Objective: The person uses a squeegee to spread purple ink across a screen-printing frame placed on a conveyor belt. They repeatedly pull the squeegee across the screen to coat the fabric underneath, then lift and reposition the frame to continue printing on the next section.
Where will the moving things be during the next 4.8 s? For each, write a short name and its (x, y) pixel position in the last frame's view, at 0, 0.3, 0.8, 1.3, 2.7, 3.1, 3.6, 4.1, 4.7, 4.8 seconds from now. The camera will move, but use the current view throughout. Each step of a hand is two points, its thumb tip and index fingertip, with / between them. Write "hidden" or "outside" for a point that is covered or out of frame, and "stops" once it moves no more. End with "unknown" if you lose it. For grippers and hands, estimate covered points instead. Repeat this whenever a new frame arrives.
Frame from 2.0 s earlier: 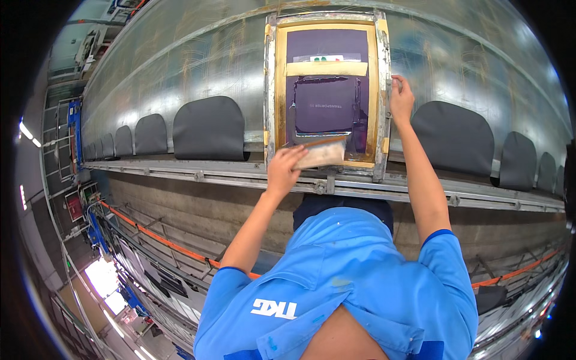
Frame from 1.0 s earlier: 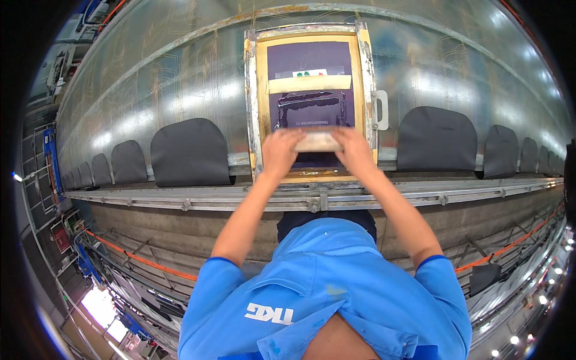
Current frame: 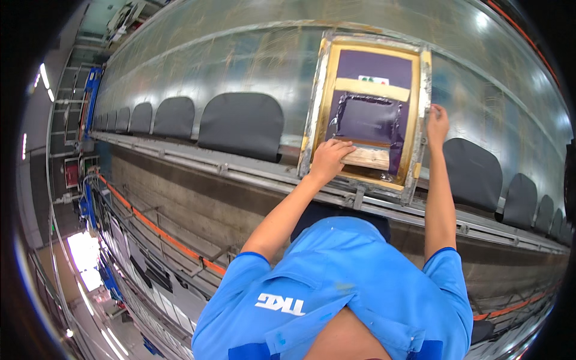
screen-printing frame with purple mesh: (369, 112) (315, 95) (254, 93) (249, 93) (264, 97) (213, 92) (192, 97) (183, 96) stops
wooden squeegee: (362, 156) (306, 139) (242, 136) (248, 109) (245, 131) (200, 127) (176, 134) (179, 100) (182, 96) (185, 97)
left hand: (339, 158)/(353, 146) (285, 149)/(295, 134) (225, 146)/(233, 132) (231, 113)/(239, 105) (231, 137)/(237, 125) (191, 137)/(194, 124) (168, 141)/(171, 131) (173, 106)/(178, 98) (176, 101)/(179, 93) (179, 101)/(183, 94)
right hand: (430, 107)/(432, 105) (377, 83)/(379, 83) (301, 83)/(306, 82) (266, 96)/(281, 79) (311, 83)/(315, 80) (244, 77)/(249, 75) (214, 84)/(218, 82) (182, 100)/(186, 89) (189, 100)/(188, 91) (191, 101)/(190, 92)

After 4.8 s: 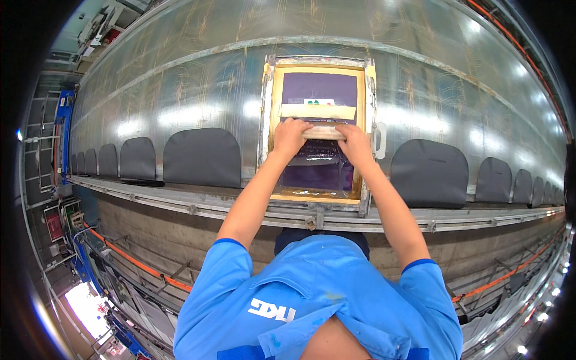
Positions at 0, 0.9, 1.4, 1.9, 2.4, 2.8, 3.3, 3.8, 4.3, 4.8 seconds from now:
screen-printing frame with purple mesh: (319, 130) (293, 125) (217, 128) (212, 131) (212, 131) (212, 131) (227, 129) (189, 133) (167, 134) (153, 136)
wooden squeegee: (322, 132) (297, 177) (217, 172) (215, 155) (212, 166) (217, 152) (215, 169) (188, 173) (160, 185) (159, 140)
left hand: (301, 136)/(310, 126) (281, 188)/(288, 171) (204, 184)/(208, 169) (202, 162)/(206, 152) (199, 170)/(204, 162) (204, 155)/(208, 146) (204, 177)/(207, 164) (179, 184)/(180, 172) (153, 188)/(155, 179) (152, 145)/(155, 137)
right hand: (341, 142)/(339, 128) (358, 110)/(359, 109) (262, 114)/(265, 112) (239, 124)/(241, 110) (227, 174)/(224, 160) (232, 160)/(229, 147) (273, 112)/(278, 109) (227, 118)/(229, 118) (196, 118)/(201, 117) (168, 144)/(167, 134)

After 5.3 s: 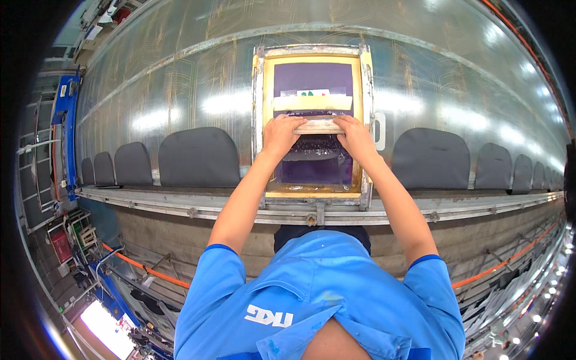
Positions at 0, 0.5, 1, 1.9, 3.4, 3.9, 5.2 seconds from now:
screen-printing frame with purple mesh: (312, 122) (312, 122) (314, 121) (309, 122) (299, 129) (299, 129) (180, 134)
wooden squeegee: (318, 126) (318, 143) (317, 170) (310, 183) (300, 178) (298, 186) (186, 147)
left hand: (295, 133)/(305, 121) (297, 147)/(306, 138) (297, 179)/(308, 163) (292, 196)/(302, 179) (275, 181)/(287, 170) (276, 195)/(286, 180) (169, 154)/(175, 145)
right hand: (341, 135)/(336, 121) (340, 155)/(337, 139) (375, 112)/(377, 108) (373, 114)/(372, 111) (322, 189)/(319, 171) (372, 116)/(371, 113) (199, 136)/(204, 114)

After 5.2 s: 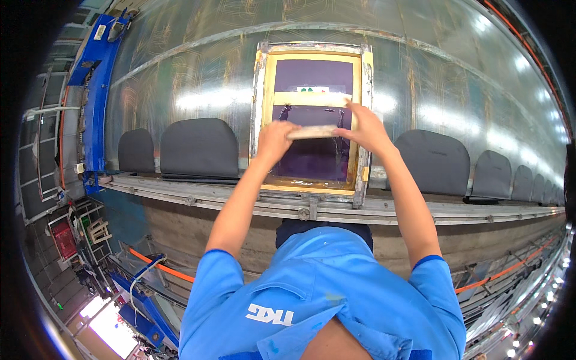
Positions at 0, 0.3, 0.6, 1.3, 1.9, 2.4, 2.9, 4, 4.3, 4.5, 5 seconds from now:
screen-printing frame with purple mesh: (312, 119) (312, 119) (312, 119) (306, 121) (244, 112) (212, 119) (200, 123) (200, 123) (209, 122) (186, 120) (143, 131)
wooden squeegee: (312, 132) (310, 153) (308, 128) (306, 168) (245, 169) (202, 180) (200, 122) (197, 163) (198, 168) (181, 169) (141, 167)
left hand: (289, 138)/(298, 129) (287, 156)/(299, 145) (283, 135)/(296, 124) (283, 176)/(295, 162) (230, 185)/(235, 167) (189, 188)/(195, 175) (188, 133)/(194, 122) (184, 170)/(189, 158) (188, 176)/(190, 161) (174, 180)/(174, 165) (136, 176)/(136, 164)
right hand: (343, 123)/(349, 103) (334, 161)/(329, 146) (335, 140)/(329, 123) (372, 114)/(379, 107) (306, 94)/(309, 93) (256, 103)/(261, 102) (210, 126)/(215, 114) (235, 129)/(245, 118) (260, 97)/(265, 95) (234, 97)/(237, 96) (169, 114)/(173, 112)

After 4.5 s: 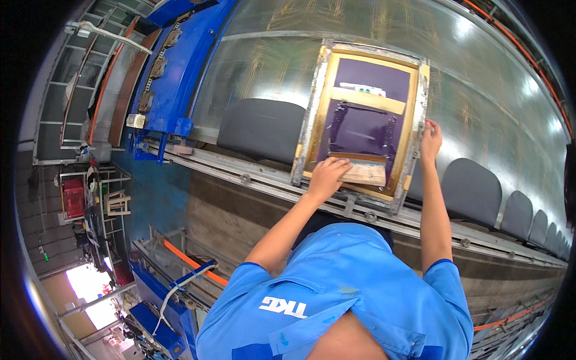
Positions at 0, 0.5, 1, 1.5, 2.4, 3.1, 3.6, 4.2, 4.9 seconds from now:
screen-printing frame with purple mesh: (364, 121) (282, 108) (277, 105) (277, 105) (277, 105) (277, 105) (277, 105) (277, 105) (335, 96)
wooden squeegee: (359, 172) (274, 151) (273, 142) (271, 146) (250, 134) (270, 110) (264, 155) (259, 143) (281, 74)
left hand: (340, 180)/(351, 165) (258, 160)/(266, 145) (256, 146)/(266, 136) (255, 146)/(265, 137) (240, 147)/(241, 138) (263, 127)/(263, 110) (246, 158)/(259, 146) (246, 155)/(247, 144) (278, 66)/(287, 74)
right hand: (427, 123)/(425, 122) (340, 105)/(341, 104) (323, 113)/(331, 100) (288, 158)/(289, 141) (333, 112)/(344, 106) (335, 103)/(339, 102) (337, 106)/(341, 104) (339, 107)/(343, 105) (353, 144)/(357, 140)

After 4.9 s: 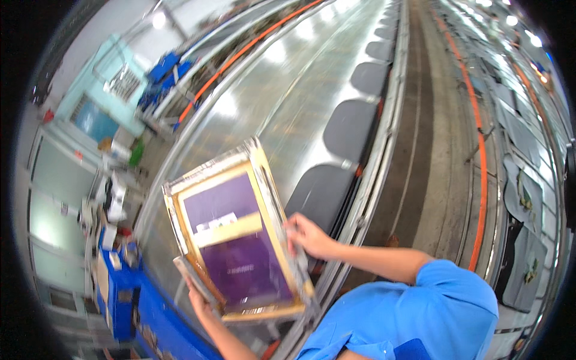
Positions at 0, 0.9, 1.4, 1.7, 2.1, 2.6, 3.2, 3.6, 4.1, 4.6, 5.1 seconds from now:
screen-printing frame with purple mesh: (235, 238) (369, 152) (399, 111) (410, 98) (412, 80) (405, 55) (410, 38) (406, 32) (403, 22) (405, 16) (401, 7)
wooden squeegee: (198, 283) (326, 136) (367, 89) (384, 74) (386, 61) (383, 43) (391, 23) (388, 21) (388, 12) (391, 7) outside
left hand: (187, 279)/(201, 277) (325, 122)/(326, 133) (367, 79)/(365, 91) (383, 63)/(380, 74) (385, 53)/(384, 64) (379, 35)/(379, 44) (390, 17)/(389, 25) (386, 15)/(385, 22) (387, 7)/(386, 13) (391, 2)/(391, 8) outside/(387, 1)
right hand: (288, 234)/(284, 229) (425, 179)/(420, 177) (433, 191)/(428, 190) (441, 166)/(437, 163) (456, 130)/(451, 129) (442, 103)/(442, 105) (446, 114)/(446, 118) (431, 46)/(430, 46) (439, 87)/(439, 89) (436, 48)/(435, 49) (431, 36)/(431, 37)

